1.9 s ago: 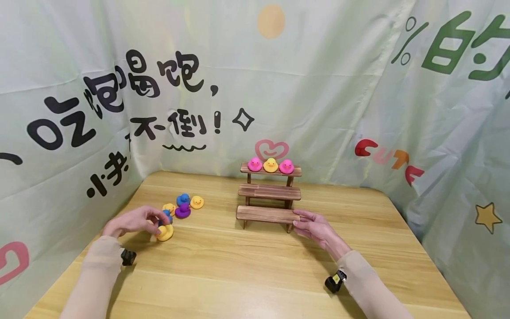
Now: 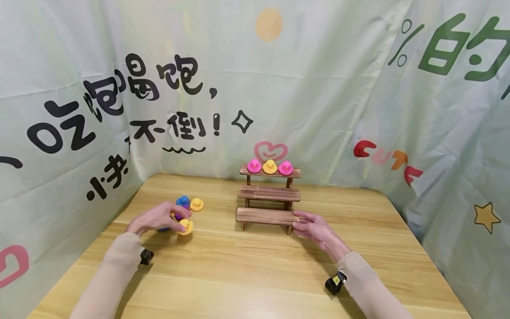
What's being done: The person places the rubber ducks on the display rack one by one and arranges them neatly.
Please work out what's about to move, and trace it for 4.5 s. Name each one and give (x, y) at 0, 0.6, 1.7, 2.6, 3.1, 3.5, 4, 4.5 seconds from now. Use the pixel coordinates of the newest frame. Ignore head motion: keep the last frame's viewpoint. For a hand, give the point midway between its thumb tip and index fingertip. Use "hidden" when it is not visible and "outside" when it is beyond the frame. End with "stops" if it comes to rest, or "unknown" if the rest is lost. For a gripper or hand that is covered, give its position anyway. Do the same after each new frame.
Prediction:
yellow rubber duck: (185, 227) (202, 213) (210, 197) (228, 190) (241, 189) (248, 189) (256, 188) (265, 188)
left hand: (190, 227) (207, 215) (217, 198) (234, 190) (246, 189) (253, 188) (262, 188) (272, 188)

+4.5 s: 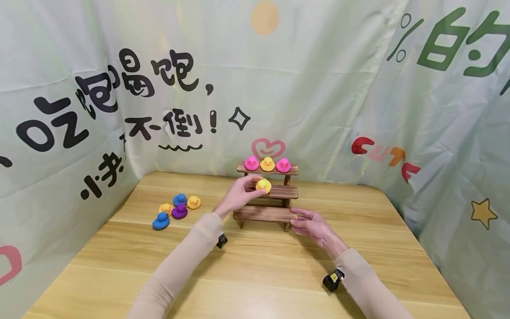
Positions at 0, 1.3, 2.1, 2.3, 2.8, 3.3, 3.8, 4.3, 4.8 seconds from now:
yellow rubber duck: (263, 186) (281, 188) stops
left hand: (269, 186) (288, 187) (289, 187) (290, 188) (289, 187) (287, 186) (271, 191) (246, 192) (226, 193)

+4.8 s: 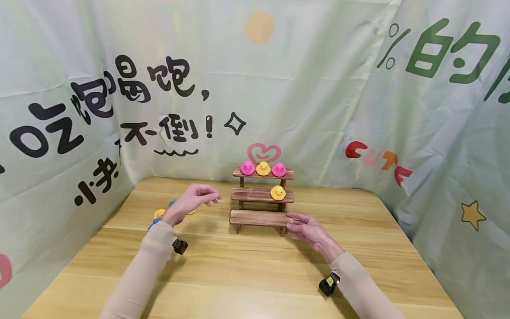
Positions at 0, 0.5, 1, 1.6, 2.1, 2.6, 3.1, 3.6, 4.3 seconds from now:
purple rubber duck: (175, 217) (175, 217) (175, 217) (175, 217) (176, 216) (178, 209) (188, 202) (195, 201) (210, 196)
left hand: (222, 197) (205, 201) (190, 207) (184, 212) (183, 216) (185, 208) (194, 200) (202, 200) (220, 197)

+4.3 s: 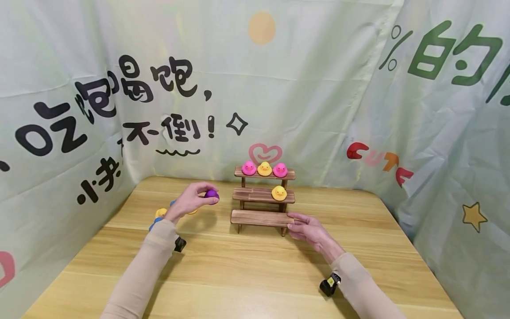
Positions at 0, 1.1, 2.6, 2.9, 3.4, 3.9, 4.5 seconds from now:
purple rubber duck: (212, 196) (242, 192) (263, 191) stops
left hand: (222, 197) (248, 190) (271, 189) (271, 189) (271, 190) (257, 189) (234, 189)

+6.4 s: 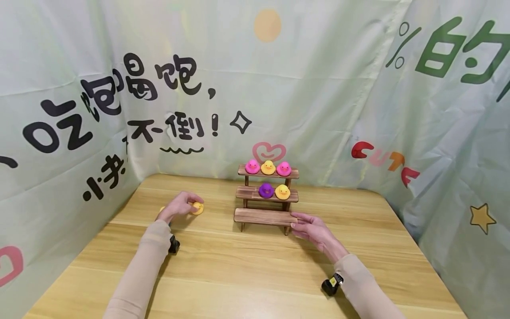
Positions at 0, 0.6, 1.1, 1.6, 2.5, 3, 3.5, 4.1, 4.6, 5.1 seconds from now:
yellow rubber duck: (197, 208) (202, 206) (210, 200) (218, 194) (234, 190) (239, 188) (247, 190) stops
left hand: (204, 208) (207, 206) (215, 199) (224, 194) (242, 192) (247, 189) (254, 189) stops

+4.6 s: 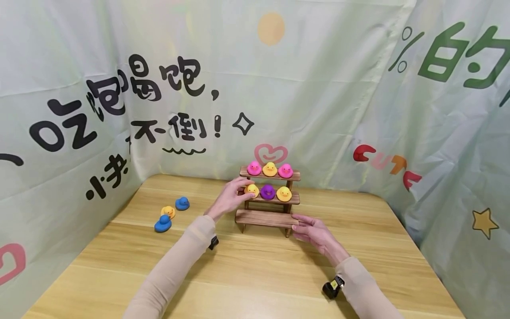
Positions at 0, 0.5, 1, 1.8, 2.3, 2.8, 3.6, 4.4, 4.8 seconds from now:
left hand: (259, 190) (258, 189) (248, 186) (218, 191) (197, 199) (180, 210) (169, 220) (170, 220) (175, 215)

